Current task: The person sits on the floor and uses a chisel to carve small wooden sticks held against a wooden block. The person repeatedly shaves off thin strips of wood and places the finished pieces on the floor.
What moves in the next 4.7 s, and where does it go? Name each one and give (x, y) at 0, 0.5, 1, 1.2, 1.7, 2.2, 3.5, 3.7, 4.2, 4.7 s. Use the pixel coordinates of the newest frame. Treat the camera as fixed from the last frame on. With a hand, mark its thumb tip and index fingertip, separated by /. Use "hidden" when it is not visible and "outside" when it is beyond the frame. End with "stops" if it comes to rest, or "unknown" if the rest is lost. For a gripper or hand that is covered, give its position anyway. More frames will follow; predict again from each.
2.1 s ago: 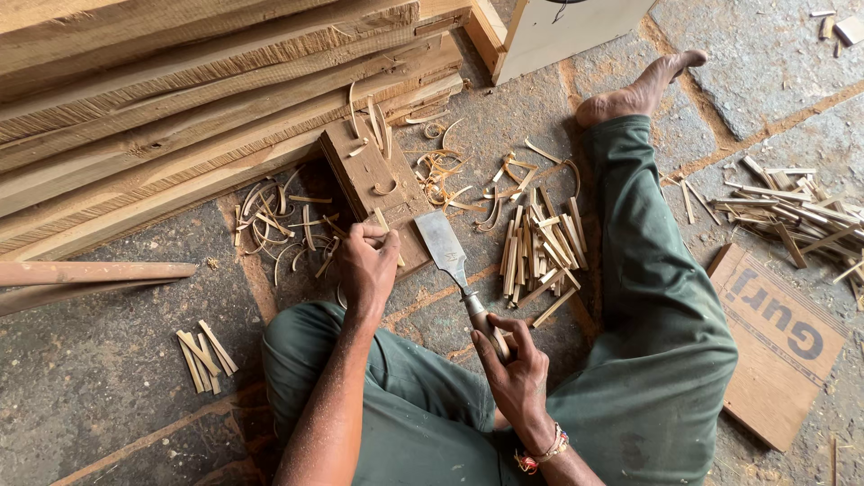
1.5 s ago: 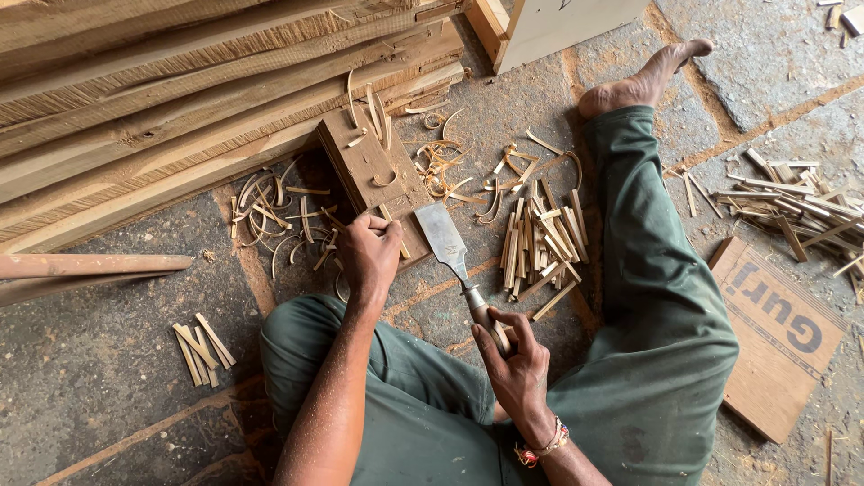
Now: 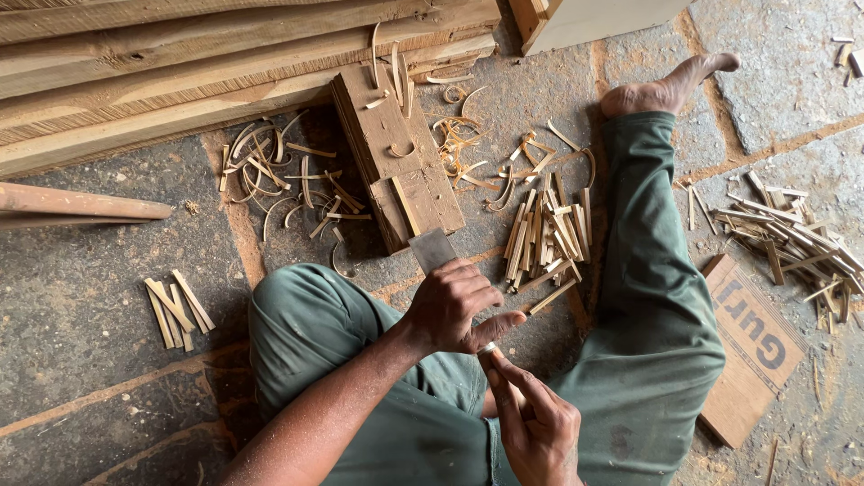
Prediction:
wide chisel with wooden handle: (467, 319) (458, 294) (441, 255) (460, 250) (460, 258) (442, 254) (444, 246) (448, 248) (457, 248) (476, 308)
left hand: (522, 325)/(495, 309) (492, 291)/(499, 251) (484, 240)/(478, 197) (408, 207)/(401, 204) (408, 212)/(399, 215) (412, 231)/(402, 219) (379, 206)/(372, 219) (383, 206)/(377, 219) (382, 189)/(377, 205) (519, 299)/(494, 291)
right hand: (496, 378)/(496, 358) (481, 349)/(480, 348) (464, 306)/(462, 297) (481, 302)/(481, 287) (477, 305)/(478, 292) (457, 298)/(459, 285) (455, 291)/(455, 286) (457, 293)/(459, 288) (467, 294)/(473, 280) (498, 370)/(504, 344)

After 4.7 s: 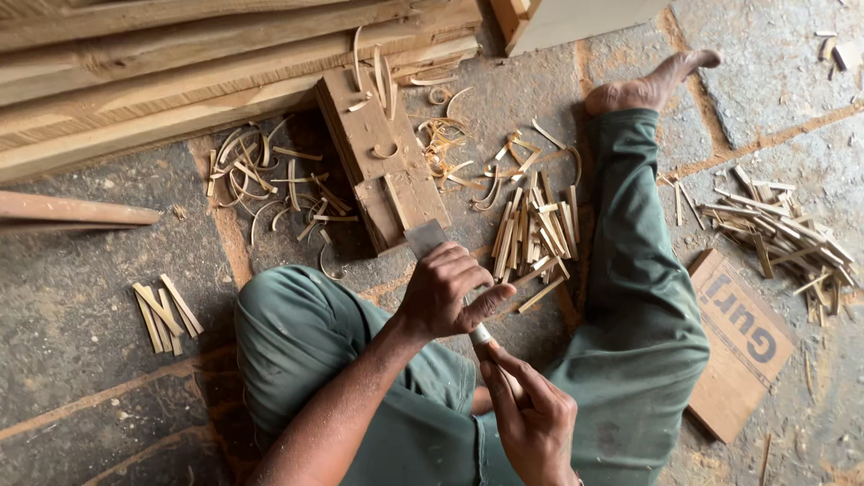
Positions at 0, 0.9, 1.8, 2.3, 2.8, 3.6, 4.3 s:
wide chisel with wooden handle: (466, 308) (459, 298) (466, 307) (457, 300) (440, 266) (445, 238) (429, 235)
small wooden stick: (397, 204) (397, 204) (397, 204) (397, 204) (397, 204) (397, 204) (337, 220)
left hand: (508, 297)/(485, 290) (505, 285)/(497, 240) (510, 300)/(487, 299) (505, 286)/(499, 255) (483, 243)/(477, 215) (371, 201)/(363, 200) (329, 227)/(320, 227)
right hand: (489, 369)/(494, 343) (480, 358)/(481, 350) (501, 373)/(499, 348) (486, 369)/(484, 359) (464, 319)/(463, 316) (465, 286)/(464, 269) (445, 281)/(445, 269)

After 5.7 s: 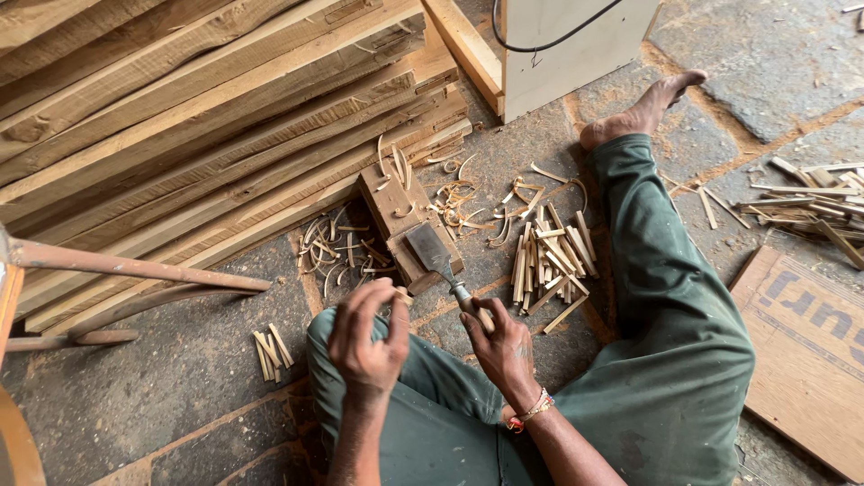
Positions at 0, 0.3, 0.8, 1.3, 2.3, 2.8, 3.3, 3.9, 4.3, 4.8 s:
wide chisel with wooden handle: (451, 279) (455, 276) (465, 282) (443, 297) (440, 295) (457, 290) (477, 282) (484, 286) (487, 289) (493, 287)
small wooden stick: (402, 297) (247, 326) (253, 346) (259, 368) stops
small wooden stick: hidden hidden hidden hidden (494, 276) (463, 293) (426, 255) (429, 263) (424, 259) (431, 263)
left hand: (400, 291)/(388, 285) (258, 330)/(239, 315) (246, 340)/(235, 338) (495, 271)/(492, 266) (483, 267)/(493, 268) (473, 300)/(472, 278) (427, 276)/(433, 261) (441, 280)/(431, 266) (440, 269)/(427, 263) (424, 257)/(422, 261)
right hand: (466, 317)/(475, 307) (471, 316)/(483, 306) (474, 317)/(486, 302) (440, 342)/(458, 339) (443, 333)/(460, 323) (464, 332)/(479, 306) (478, 328)/(496, 314) (485, 334)/(505, 319) (488, 338)/(508, 321) (498, 331)/(514, 304)

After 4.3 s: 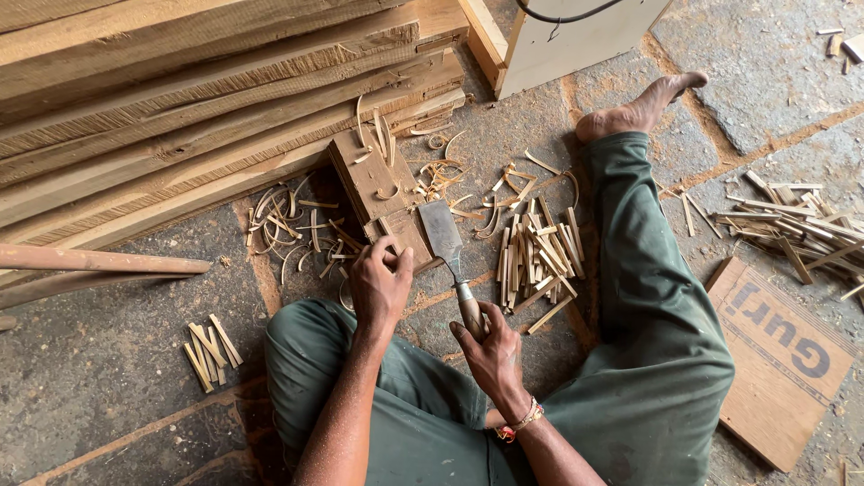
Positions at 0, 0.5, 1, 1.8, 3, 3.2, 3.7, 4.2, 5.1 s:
wide chisel with wooden handle: (455, 274) (464, 274) (490, 336) (484, 343) (487, 305) (486, 306) (483, 307) (482, 309) (486, 331)
small wooden stick: (390, 239) (399, 244) (411, 245) (411, 245) (404, 235) (405, 234) (406, 233) (405, 231) (405, 238)
left hand: (408, 251)/(393, 243) (392, 237)/(388, 240) (537, 352)/(514, 331) (514, 333)/(525, 299) (416, 240)/(404, 244) (415, 243)/(403, 244) (412, 240)/(404, 243) (412, 238)/(407, 239) (522, 340)/(501, 321)
right hand: (455, 325)/(474, 307) (468, 321)/(484, 292) (529, 399)/(529, 368) (510, 401)/(510, 386) (505, 354)/(509, 330) (501, 353)/(506, 331) (497, 355)/(503, 333) (497, 359)/(501, 338) (522, 398)/(523, 373)

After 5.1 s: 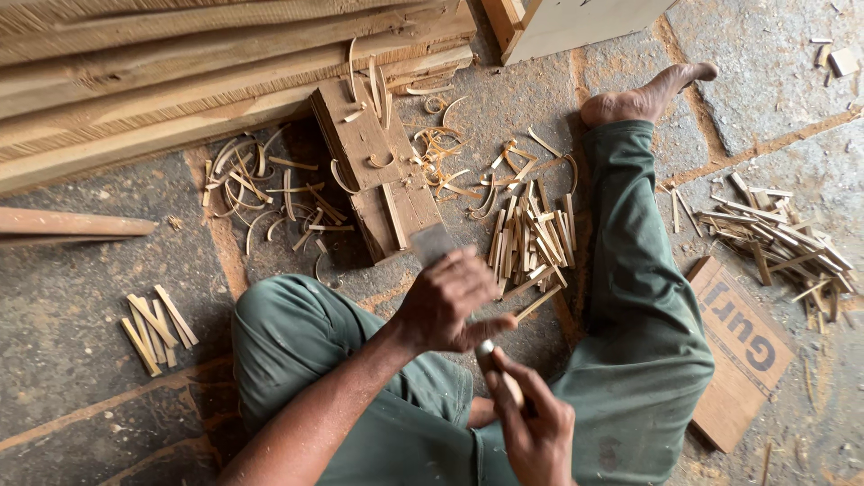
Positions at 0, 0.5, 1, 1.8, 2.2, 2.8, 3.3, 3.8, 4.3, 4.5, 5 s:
wide chisel with wooden handle: (467, 313) (459, 329) (456, 330) (471, 263) (477, 310) (473, 315) (463, 296) (437, 251) (452, 258) stops
left hand: (506, 326)/(483, 303) (505, 333)/(469, 321) (498, 344)/(491, 300) (490, 274)/(498, 229) (517, 319)/(490, 297) (511, 308)/(494, 290) (500, 280)/(507, 236) (467, 222)/(466, 176) (405, 211)/(392, 221) (399, 214)/(392, 225) (387, 218)/(383, 229)
right hand: (497, 381)/(500, 356) (486, 390)/(484, 364) (477, 396)/(479, 377) (493, 310)/(492, 290) (510, 378)/(511, 351) (504, 376)/(503, 352) (489, 359)/(484, 351) (461, 299)/(460, 286) (470, 302)/(471, 285) stops

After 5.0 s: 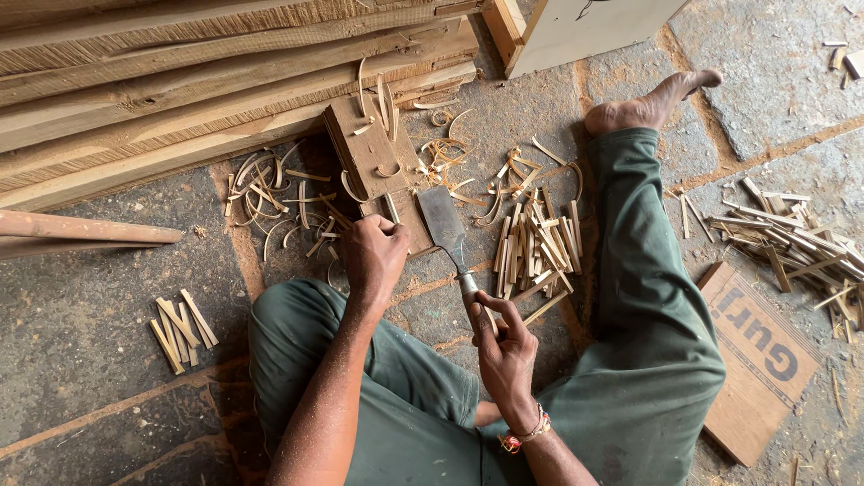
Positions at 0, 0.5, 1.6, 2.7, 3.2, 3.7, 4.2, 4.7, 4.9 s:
wide chisel with wooden handle: (459, 267) (473, 292) (473, 331) (445, 268) (466, 267) (479, 336) (474, 332) (468, 323) (461, 305)
left hand: (398, 227)/(395, 238) (475, 271)/(468, 260) (511, 305)/(482, 307) (484, 240)/(490, 190) (340, 195)/(342, 187) (517, 344)/(486, 321) (517, 333)/(484, 321) (513, 313)/(511, 278) (507, 293)/(510, 249)
right hand: (477, 311)/(478, 294) (504, 353)/(504, 329) (504, 394)/(505, 369) (466, 317)/(463, 316) (488, 321)/(486, 305) (508, 396)/(507, 371) (505, 392)/(503, 370) (491, 384)/(493, 383) (487, 363)/(486, 362)

